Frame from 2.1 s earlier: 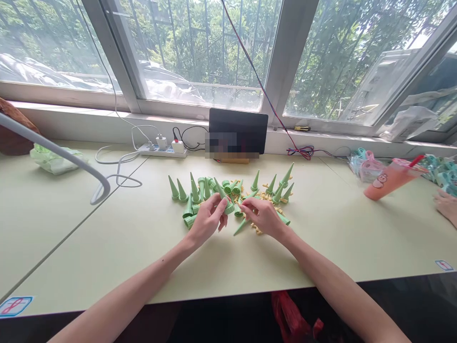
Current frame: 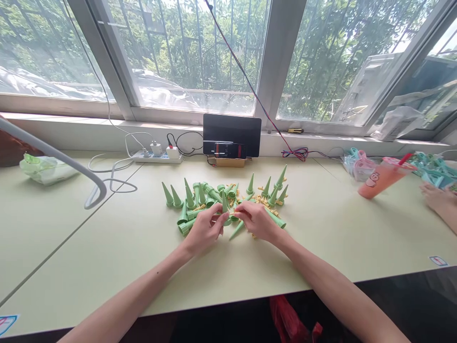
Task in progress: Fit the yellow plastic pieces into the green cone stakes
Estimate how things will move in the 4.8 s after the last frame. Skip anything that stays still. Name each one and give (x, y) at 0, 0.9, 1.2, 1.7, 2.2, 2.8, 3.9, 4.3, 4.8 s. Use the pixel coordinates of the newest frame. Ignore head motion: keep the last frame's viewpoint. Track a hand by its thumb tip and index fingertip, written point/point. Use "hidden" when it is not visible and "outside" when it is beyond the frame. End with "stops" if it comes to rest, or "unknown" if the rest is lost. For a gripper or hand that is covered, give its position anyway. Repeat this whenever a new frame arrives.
green cone stake: (226, 204) (224, 203) (225, 204) (227, 206) (226, 205) (225, 203) (230, 209) stops
left hand: (229, 214)/(218, 222) (228, 212)/(223, 219) (229, 213)/(218, 221) (229, 214)/(223, 221) (229, 212)/(224, 218) (228, 212)/(223, 219) (231, 217)/(233, 220) (230, 217)/(235, 214) (230, 218)/(235, 216)
right hand: (236, 213)/(237, 217) (235, 212)/(234, 213) (236, 212)/(239, 220) (238, 211)/(247, 223) (235, 215)/(235, 212) (234, 217)/(233, 213) (237, 212)/(245, 222) stops

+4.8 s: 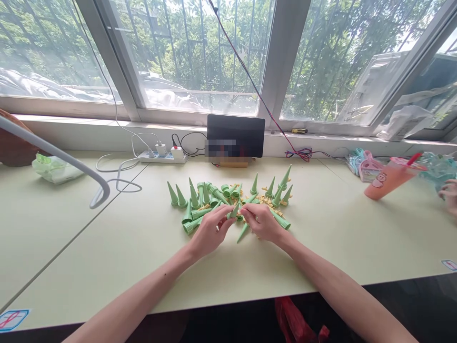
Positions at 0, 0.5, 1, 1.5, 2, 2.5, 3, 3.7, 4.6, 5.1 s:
green cone stake: (235, 212) (235, 212) (232, 210) (228, 205) (228, 205) (228, 206) (229, 205) (231, 207) (228, 204) (231, 207)
right hand: (242, 210)/(249, 222) (242, 209)/(251, 221) (241, 209)/(240, 214) (239, 212)/(234, 212) (240, 210)/(238, 216) (238, 214)/(235, 216) (239, 214)/(241, 221) (241, 211)/(245, 224) (239, 212)/(238, 210) (240, 213)/(239, 209)

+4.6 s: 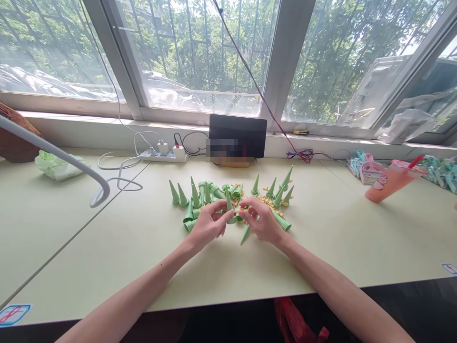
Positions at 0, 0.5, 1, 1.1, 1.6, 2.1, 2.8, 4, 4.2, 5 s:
green cone stake: (229, 204) (232, 207) (235, 210) (236, 210) (235, 210) (230, 205) (233, 209) (238, 219) (238, 219) (235, 208)
left hand: (237, 211)/(237, 208) (237, 215)/(239, 209) (238, 219)/(241, 215) (238, 219)/(241, 214) (238, 218)/(239, 210) (237, 211)/(234, 206) (235, 215)/(240, 209) (239, 215)/(232, 229) (239, 217)/(229, 229) (237, 217)/(233, 223)
right hand: (240, 212)/(239, 210) (241, 213)/(240, 208) (242, 211)/(243, 213) (242, 211)/(242, 213) (241, 210)/(240, 213) (238, 214)/(237, 213) (241, 210)/(247, 220) stops

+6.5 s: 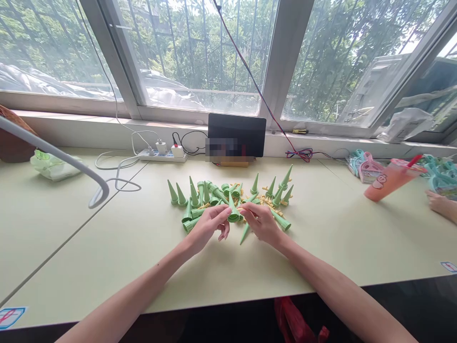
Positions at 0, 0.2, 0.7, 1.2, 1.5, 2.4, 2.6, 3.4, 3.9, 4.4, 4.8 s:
left hand: (232, 210)/(232, 220) (235, 212)/(229, 220) (236, 214)/(239, 212) (232, 217)/(242, 206) (231, 213)/(240, 203) (235, 210)/(230, 227) (236, 211)/(231, 225) (239, 220)/(231, 226) (237, 217)/(236, 222) (231, 203)/(231, 230) (233, 206)/(235, 234)
right hand: (241, 210)/(240, 218) (241, 209)/(243, 218) (242, 208)/(249, 219) (243, 208)/(250, 220) (244, 206)/(250, 218) (242, 209)/(246, 220) (243, 209)/(244, 220) (243, 207)/(247, 219) (242, 208)/(248, 221) (245, 206)/(249, 218) (243, 210)/(248, 222)

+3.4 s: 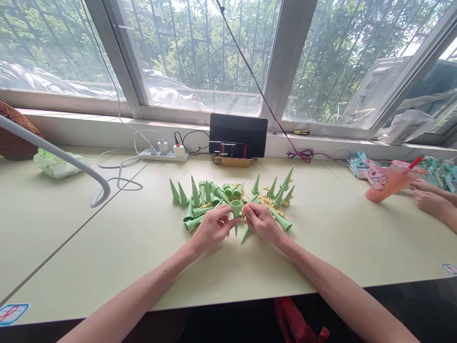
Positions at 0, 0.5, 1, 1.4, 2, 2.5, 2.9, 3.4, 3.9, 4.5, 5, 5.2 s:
left hand: (241, 220)/(232, 225) (239, 217)/(237, 222) (232, 203)/(232, 230) (234, 206)/(236, 233) (240, 217)/(234, 224) (236, 217)/(245, 211) (232, 205)/(233, 216) (238, 210)/(235, 228) (240, 219)/(233, 222) (236, 216)/(237, 211) (236, 208)/(233, 217) (233, 202)/(235, 228)

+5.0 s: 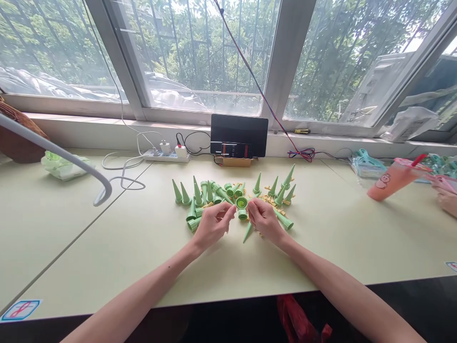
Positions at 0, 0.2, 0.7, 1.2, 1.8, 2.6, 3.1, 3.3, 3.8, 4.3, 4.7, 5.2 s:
green cone stake: (241, 203) (237, 211) (240, 212) (238, 210) (238, 208) (239, 209) (241, 211) (240, 207) (240, 214) (241, 215) (242, 218) (240, 214)
left hand: (238, 207)/(235, 216) (234, 201)/(237, 226) (237, 207)/(237, 227) (243, 215)/(235, 224) (242, 219)/(237, 219) (240, 219)/(240, 220) (238, 217)/(244, 211) (240, 213)/(241, 205) (239, 207)/(237, 228) (239, 209)/(239, 227) (242, 216)/(236, 224) (241, 218)/(231, 222)

